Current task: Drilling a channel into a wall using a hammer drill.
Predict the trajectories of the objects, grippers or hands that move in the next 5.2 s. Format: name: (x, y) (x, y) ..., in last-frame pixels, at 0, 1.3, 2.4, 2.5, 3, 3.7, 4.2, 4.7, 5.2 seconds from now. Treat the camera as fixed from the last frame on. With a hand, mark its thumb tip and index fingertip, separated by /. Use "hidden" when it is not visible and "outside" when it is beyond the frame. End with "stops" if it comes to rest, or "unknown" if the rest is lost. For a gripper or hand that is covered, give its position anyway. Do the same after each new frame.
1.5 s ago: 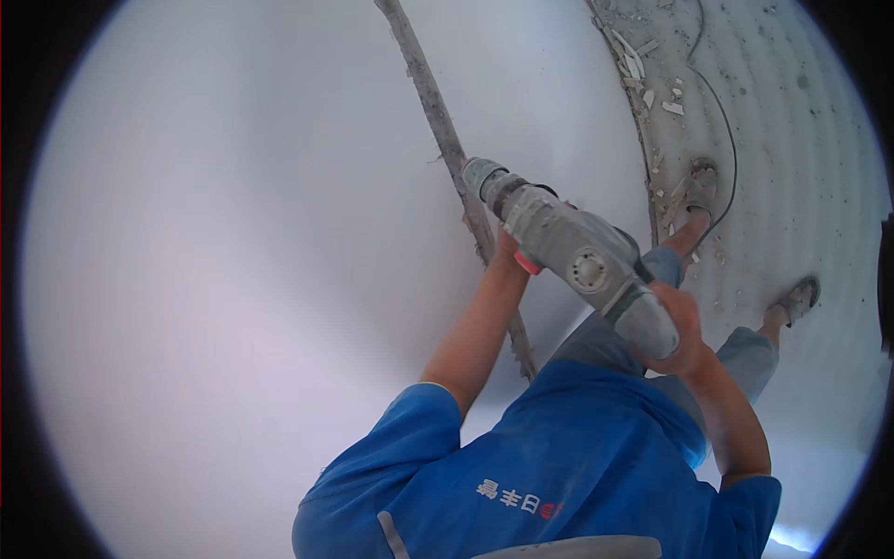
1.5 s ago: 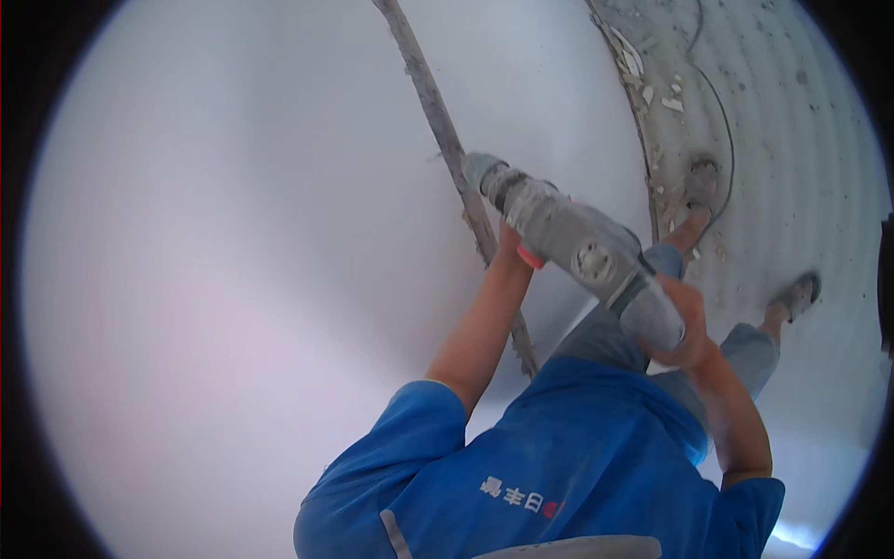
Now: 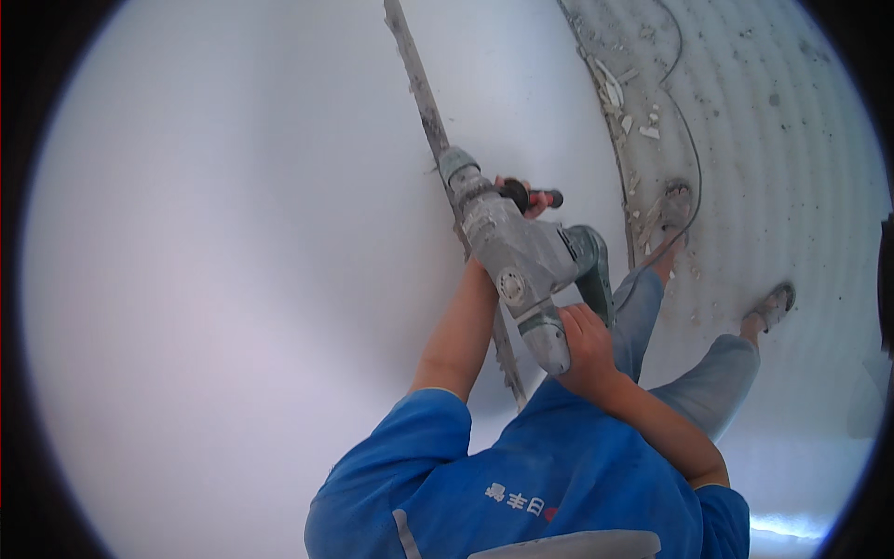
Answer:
grey-green hammer drill: (520, 256) (586, 287) (590, 273) (587, 274) (572, 291) (558, 286) (570, 319) (565, 299) (595, 320)
left hand: (496, 177)/(508, 187) (524, 238)/(540, 237) (527, 231)/(544, 225) (527, 230)/(542, 225) (515, 230)/(531, 231) (515, 237)/(536, 239) (536, 251)/(550, 255) (538, 234)/(555, 239) (568, 225)/(576, 229)
right hand: (548, 343)/(554, 314) (643, 360)/(638, 321) (660, 337)/(650, 302) (655, 343)/(647, 308) (619, 362)/(622, 330) (605, 381)/(613, 355) (607, 420)/(613, 379) (602, 393)/(602, 362) (616, 479)/(626, 428)

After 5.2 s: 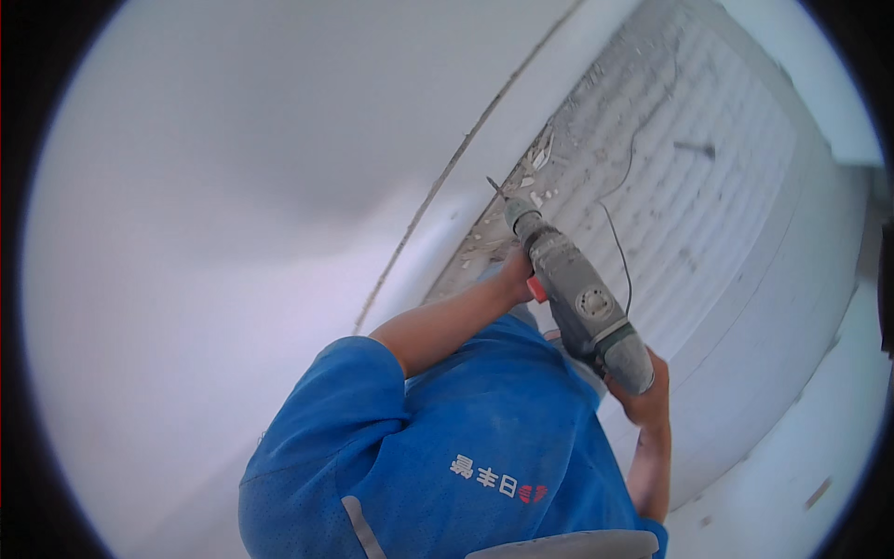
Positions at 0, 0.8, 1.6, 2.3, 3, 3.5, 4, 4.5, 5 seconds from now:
grey-green hammer drill: (574, 295) (622, 269) (558, 294) (474, 286) (448, 291) (449, 285) (439, 275) (433, 283) (431, 287)
left hand: (543, 233)/(557, 240) (604, 289)/(592, 262) (529, 297)/(509, 288) (446, 287)/(427, 284) (423, 273)/(396, 272) (425, 260)/(397, 271) (422, 268)/(403, 268) (412, 281)/(401, 282) (406, 282)/(395, 284)
right hand: (608, 378)/(612, 349) (724, 304)/(694, 283) (649, 305)/(637, 295) (553, 304)/(530, 295) (532, 327)/(506, 311) (530, 324)/(509, 311) (516, 298)/(499, 285) (502, 293)/(491, 288) (495, 288)/(485, 288)

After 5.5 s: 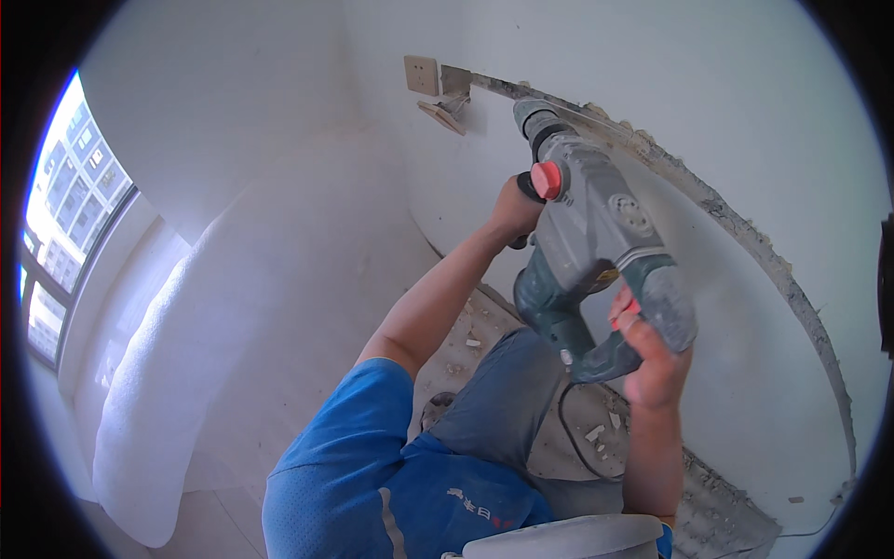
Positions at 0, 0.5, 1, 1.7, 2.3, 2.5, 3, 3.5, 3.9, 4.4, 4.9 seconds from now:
grey-green hammer drill: (587, 222) (558, 229) (566, 229) (558, 216) (555, 207) (563, 201) (577, 207) (542, 218) (551, 201) (561, 208) (574, 206)
left hand: (556, 197)/(546, 195) (530, 204)/(526, 193) (548, 213)/(541, 183) (554, 207)/(551, 179) (545, 187)/(538, 159) (541, 182)/(536, 165) (549, 185)/(540, 183) (549, 204)/(549, 178) (554, 197)/(560, 178) (556, 195)/(554, 168) (557, 192)/(555, 172)
right hand: (626, 324)/(630, 301) (567, 333)/(576, 312) (575, 340)/(588, 315) (537, 348)/(572, 288) (555, 313)/(568, 275) (572, 302)/(582, 286) (618, 308)/(619, 271) (496, 363)/(537, 286) (492, 354)/(547, 255) (529, 345)/(552, 282) (556, 332)/(580, 291)

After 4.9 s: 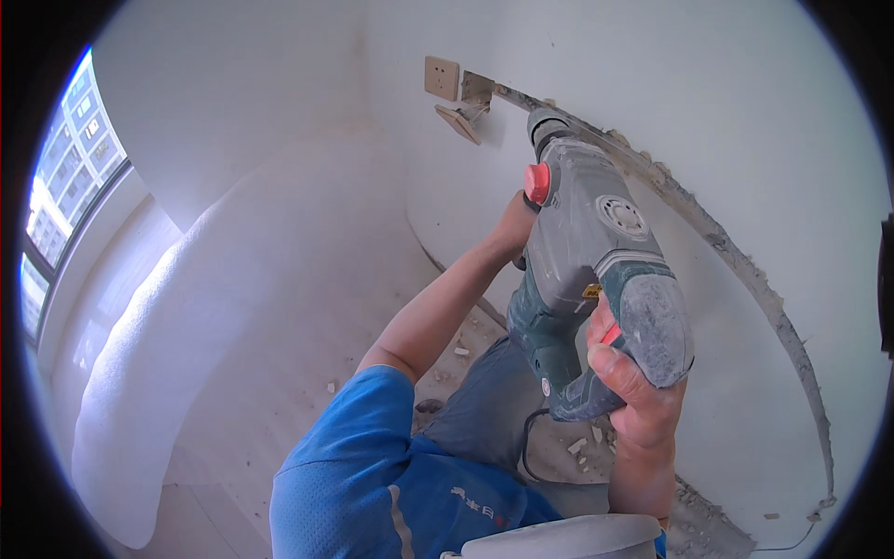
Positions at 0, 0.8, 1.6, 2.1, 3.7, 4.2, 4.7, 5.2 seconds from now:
grey-green hammer drill: (594, 232) (596, 235) (596, 234) (588, 230) (612, 256) (606, 242) (538, 283) (584, 267)
left hand: (569, 213)/(567, 192) (571, 211)/(564, 201) (560, 207)/(546, 209) (554, 206)/(536, 208) (566, 223)/(555, 223) (565, 214)/(551, 217) (537, 242)/(540, 226) (560, 239)/(560, 222)
right hand: (589, 359)/(611, 320) (621, 355)/(630, 312) (636, 335)/(635, 294) (634, 329)/(632, 284) (642, 361)/(643, 319) (655, 334)/(651, 301) (493, 400)/(523, 377) (576, 390)/(582, 364)

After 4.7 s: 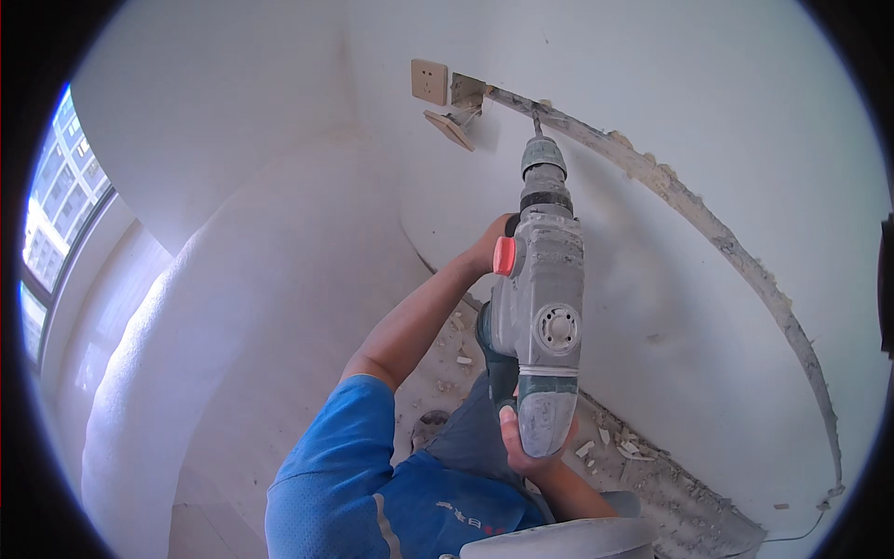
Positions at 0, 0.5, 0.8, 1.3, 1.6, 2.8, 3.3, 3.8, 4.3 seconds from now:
grey-green hammer drill: (541, 293) (589, 276) (576, 271) (562, 259) (544, 262) (581, 309) (572, 285) (606, 254) (609, 345)
left hand: (538, 250)/(540, 232) (562, 246)/(561, 227) (553, 243)/(555, 222) (546, 229)/(550, 206) (530, 223)/(537, 207) (560, 254)/(579, 238) (542, 228)/(572, 220) (564, 230)/(562, 219) (588, 285)/(593, 273)
right hand: (500, 417)/(530, 393) (583, 405)/(589, 378) (578, 396)/(583, 370) (554, 390)/(577, 358) (523, 393)/(536, 372) (537, 471)/(578, 424) (544, 433)/(590, 375) (630, 369)/(640, 348) (572, 483)/(624, 443)

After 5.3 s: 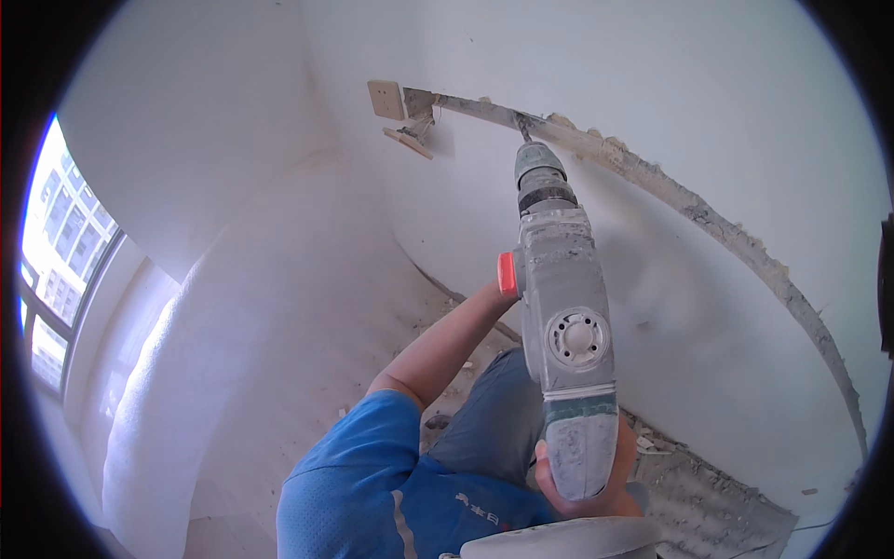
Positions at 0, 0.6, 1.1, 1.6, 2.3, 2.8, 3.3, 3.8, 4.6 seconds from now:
grey-green hammer drill: (564, 299) (586, 284) (585, 290) (575, 246) (638, 370) (609, 348) (625, 344) (617, 328) (624, 291)
left hand: (561, 263)/(574, 246) (564, 276)/(556, 221) (570, 263)/(569, 222) (555, 239)/(555, 212) (614, 318)/(621, 292) (595, 282)/(608, 277) (597, 295)/(601, 263) (589, 301)/(585, 256) (594, 294)/(597, 243)
right hand: (531, 475)/(572, 415) (578, 435)/(617, 393) (567, 444)/(620, 379) (593, 370)/(621, 326) (601, 518)/(693, 464) (570, 508)/(646, 443) (607, 493)/(680, 432) (611, 478)/(685, 408) (632, 448)/(704, 360)

